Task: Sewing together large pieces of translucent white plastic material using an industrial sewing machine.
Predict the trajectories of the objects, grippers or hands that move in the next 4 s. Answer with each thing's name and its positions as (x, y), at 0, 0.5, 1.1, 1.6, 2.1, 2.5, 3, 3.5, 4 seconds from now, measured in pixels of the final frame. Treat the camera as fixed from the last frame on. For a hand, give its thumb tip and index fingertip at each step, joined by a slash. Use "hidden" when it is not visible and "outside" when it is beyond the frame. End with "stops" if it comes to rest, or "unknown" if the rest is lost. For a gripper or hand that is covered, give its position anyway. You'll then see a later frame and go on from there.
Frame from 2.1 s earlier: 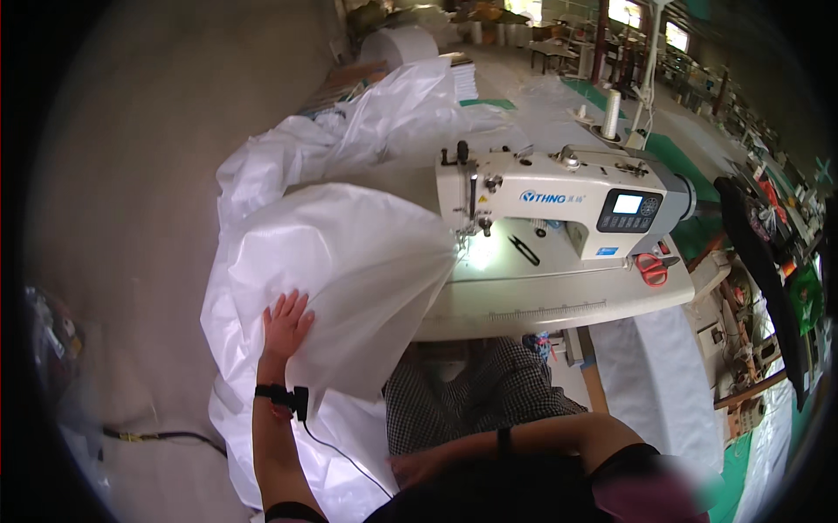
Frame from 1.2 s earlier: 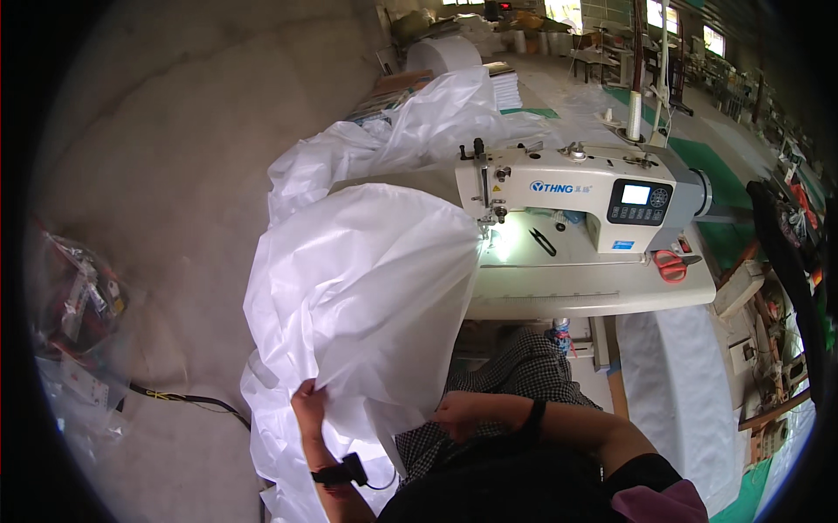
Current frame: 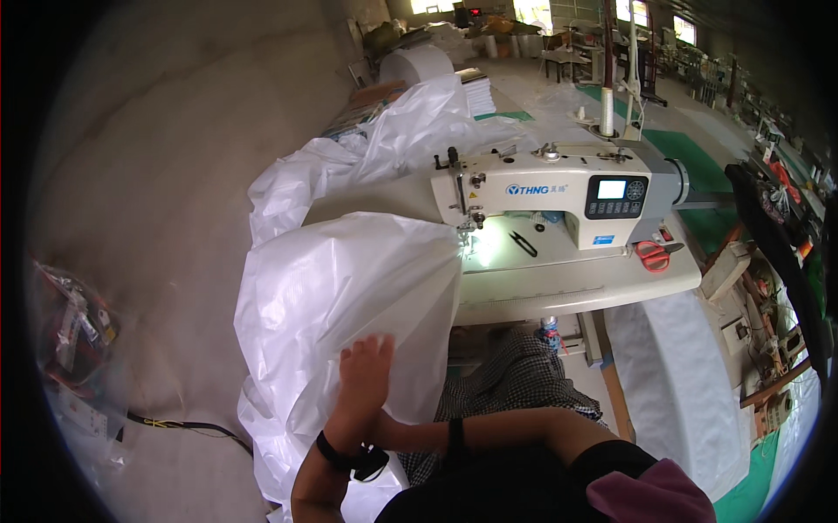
large translucent white plastic sheet: (343, 333) (349, 333) (360, 325) (358, 310) stops
left hand: (381, 364)/(384, 340) (375, 347)/(369, 353) (345, 261)/(335, 267) (359, 243)/(346, 245) (356, 242)/(341, 243) (355, 242)/(342, 242) (353, 252)/(342, 251) (352, 247)/(340, 245) (347, 242)/(337, 242)
right hand: (343, 416)/(338, 403) (428, 375)/(434, 374) (446, 353)/(450, 362) (397, 303)/(394, 308) (430, 309)/(421, 313) (444, 259)/(444, 259) (441, 304)/(438, 305) (446, 258)/(450, 265) (456, 288)/(458, 290)

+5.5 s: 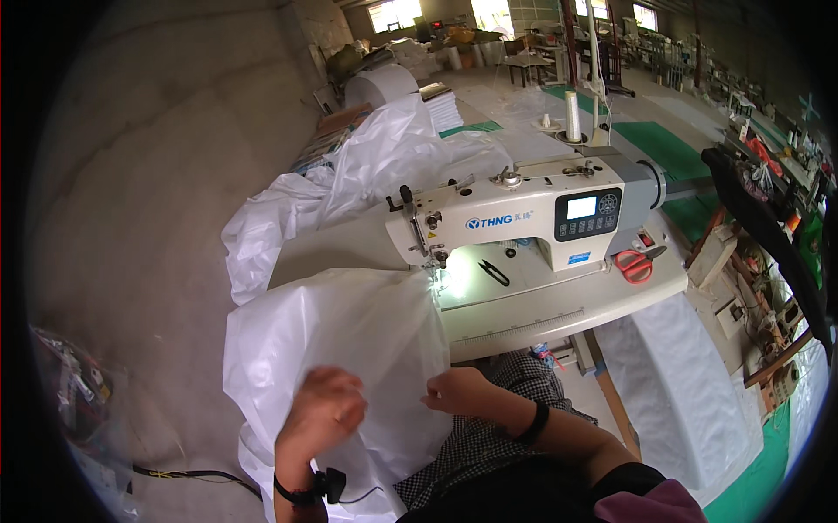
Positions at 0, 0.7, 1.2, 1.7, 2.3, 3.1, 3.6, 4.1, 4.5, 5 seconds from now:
left hand: (366, 407)/(363, 408) (356, 320)/(345, 304) (353, 319)/(344, 304) (415, 353)/(411, 336) (399, 327)/(396, 304) (390, 280)/(394, 282) (389, 288)/(388, 290) (396, 292)/(395, 292) (393, 295)/(392, 297) (400, 331)/(404, 331)
right hand: (432, 393)/(447, 394) (456, 324)/(464, 321) (452, 310)/(461, 311) (440, 329)/(450, 323) (421, 322)/(450, 319) (431, 326)/(445, 322) (444, 331)/(442, 342) (425, 317)/(438, 317) (452, 310)/(460, 310) (456, 309)/(469, 306)

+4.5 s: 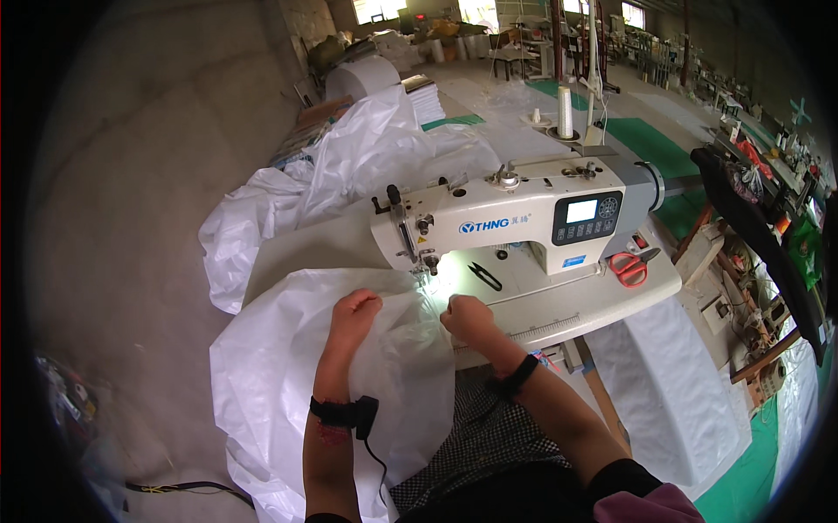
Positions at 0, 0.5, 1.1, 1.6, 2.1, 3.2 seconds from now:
left hand: (379, 303)/(379, 305) (388, 339)/(391, 339) (373, 331)/(377, 327) (363, 338)/(363, 323) (359, 323)/(359, 305) (436, 396)/(424, 392)
right hand: (442, 316)/(450, 315) (445, 314)/(458, 310) (436, 334)/(445, 335) (446, 435)/(439, 436) (424, 378)/(423, 357) (444, 391)/(439, 393)

